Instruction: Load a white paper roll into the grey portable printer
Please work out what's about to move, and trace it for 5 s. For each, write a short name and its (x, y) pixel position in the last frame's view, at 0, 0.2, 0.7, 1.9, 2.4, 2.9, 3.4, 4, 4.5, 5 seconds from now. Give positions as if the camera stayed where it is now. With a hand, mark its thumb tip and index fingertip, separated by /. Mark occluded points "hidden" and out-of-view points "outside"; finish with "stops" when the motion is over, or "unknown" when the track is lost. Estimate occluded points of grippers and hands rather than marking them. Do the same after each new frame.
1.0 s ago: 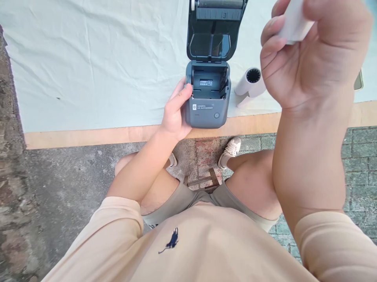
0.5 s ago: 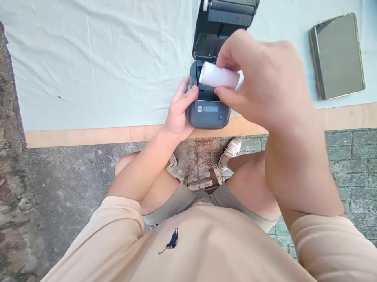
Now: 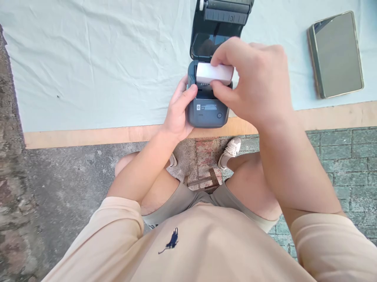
grey portable printer: (208, 96) (210, 96) (212, 100) (211, 100) (206, 95) (212, 96) (212, 96) (203, 105) (210, 95) (210, 95)
white paper roll with narrow core: (214, 74) (218, 71) (223, 84) (211, 85) (203, 92) (212, 97) (213, 115) (209, 121) (209, 112) (211, 89)
left hand: (195, 82)/(203, 77) (197, 83)/(203, 77) (204, 86)/(207, 78) (202, 86)/(204, 79) (197, 90)/(201, 81) (207, 105)/(202, 77) (209, 104)/(205, 78) (188, 88)/(201, 96) (187, 83)/(198, 74) (190, 85)/(202, 80)
right hand: (221, 82)/(214, 69) (224, 83)/(219, 64) (232, 91)/(226, 82) (228, 90)/(221, 90) (212, 107)/(215, 117) (211, 30)/(204, 37) (214, 54)/(205, 58) (187, 69)/(203, 75) (224, 103)/(202, 70) (235, 50)/(228, 60)

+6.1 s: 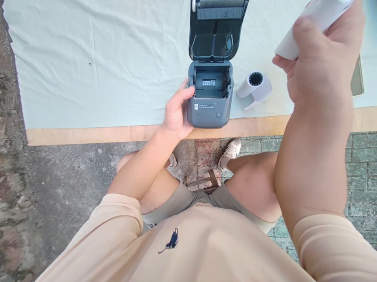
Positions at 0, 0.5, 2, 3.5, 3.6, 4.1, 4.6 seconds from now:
white paper roll with narrow core: (312, 25) (280, 50) stops
white paper roll with wide black core: (252, 85) (252, 85) (217, 88) (215, 98) (214, 114) (214, 116) (213, 114)
left hand: (190, 84)/(203, 83) (190, 84)/(204, 81) (199, 90)/(205, 78) (209, 104)/(209, 82) (209, 105)/(208, 83) (193, 79)/(212, 83) (193, 83)/(206, 87)
right hand: (300, 29)/(309, 13) (283, 35)/(282, 6) (224, 89)/(230, 88) unknown

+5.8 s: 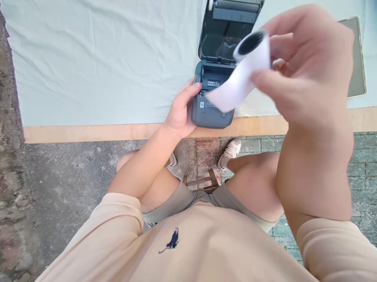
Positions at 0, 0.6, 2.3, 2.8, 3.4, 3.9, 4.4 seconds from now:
white paper roll with narrow core: (285, 48) (285, 48) outside (226, 85) (218, 81) (209, 86) (217, 97)
white paper roll with wide black core: (247, 63) (265, 80) (256, 92) stops
left hand: (197, 81)/(210, 81) (193, 80)/(206, 84) (200, 81)/(209, 74) (207, 87)/(209, 77) (202, 86)/(208, 77) (200, 84)/(206, 78) (211, 103)/(212, 82)
right hand: (259, 83)/(253, 53) (262, 100)/(270, 71) (273, 55)/(298, 15) (232, 92)/(226, 82) (224, 87)/(218, 84) (217, 92)/(211, 106) (273, 27)/outside

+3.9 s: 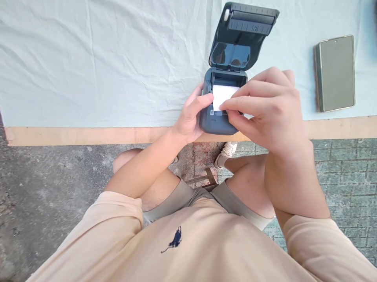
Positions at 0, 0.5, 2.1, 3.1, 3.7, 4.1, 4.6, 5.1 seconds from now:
grey portable printer: (224, 102) (232, 104) (221, 104) (224, 102) (226, 102) (227, 103) (228, 102) (226, 105)
white paper roll with narrow core: (225, 96) (234, 105) (227, 95) (273, 86) (320, 77) stops
white paper roll with wide black core: (263, 100) (263, 100) (263, 100) (263, 100) (263, 100) (272, 93) (282, 84) (239, 97)
left hand: (214, 91)/(219, 86) (226, 112)/(223, 89) (199, 86)/(215, 92) (203, 85)/(220, 88) (207, 85)/(220, 88) (207, 85)/(221, 88) (211, 87)/(222, 87) (212, 89)/(223, 87)
right hand: (232, 101)/(223, 113) (297, 49)/(289, 13) (284, 46)/(261, 67) unknown

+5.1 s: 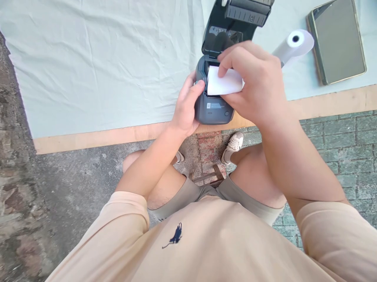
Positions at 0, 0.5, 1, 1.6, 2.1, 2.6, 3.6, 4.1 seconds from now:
grey portable printer: (214, 92) (217, 92) (215, 90) (220, 91) (222, 91) (220, 91) (221, 92) (216, 88)
white paper roll with wide black core: (224, 81) (228, 74) (218, 90) (221, 93) (220, 112) (217, 111) (224, 92) (266, 67)
left hand: (198, 78)/(208, 74) (202, 76)/(209, 74) (199, 76)/(210, 75) (214, 97)/(210, 64) (215, 104)/(208, 64) (198, 79)/(209, 67) (212, 82)/(219, 70) (193, 74)/(209, 74)
right hand: (225, 83)/(218, 81) (230, 79)/(231, 74) (225, 98)/(221, 103) (268, 61)/(275, 21) (220, 90)/(225, 63) (213, 97)/(224, 55) (235, 93)/(225, 73) (244, 80)/(257, 63)

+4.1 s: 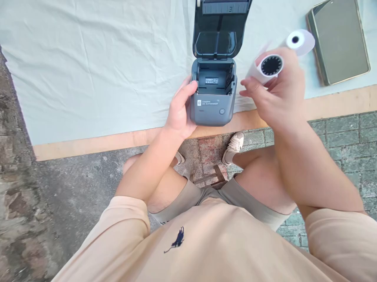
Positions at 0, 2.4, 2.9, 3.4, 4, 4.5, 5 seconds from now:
grey portable printer: (214, 92) (214, 92) (216, 102) stops
white paper roll with narrow core: (294, 42) (279, 53) (271, 82) (215, 107) (214, 98) (214, 98) (221, 35)
white paper roll with wide black core: (266, 70) (249, 100) stops
left hand: (190, 78)/(206, 78) (202, 81)/(208, 75) (211, 103)/(197, 62) (214, 117)/(214, 96) (177, 77)/(209, 89) (204, 76)/(213, 90) (195, 36)/(212, 32)
right hand: (243, 84)/(256, 66) (249, 84)/(270, 33) (237, 100)/(253, 53) (210, 122)/(203, 99) (233, 128)/(209, 114) (240, 126)/(202, 113) unknown

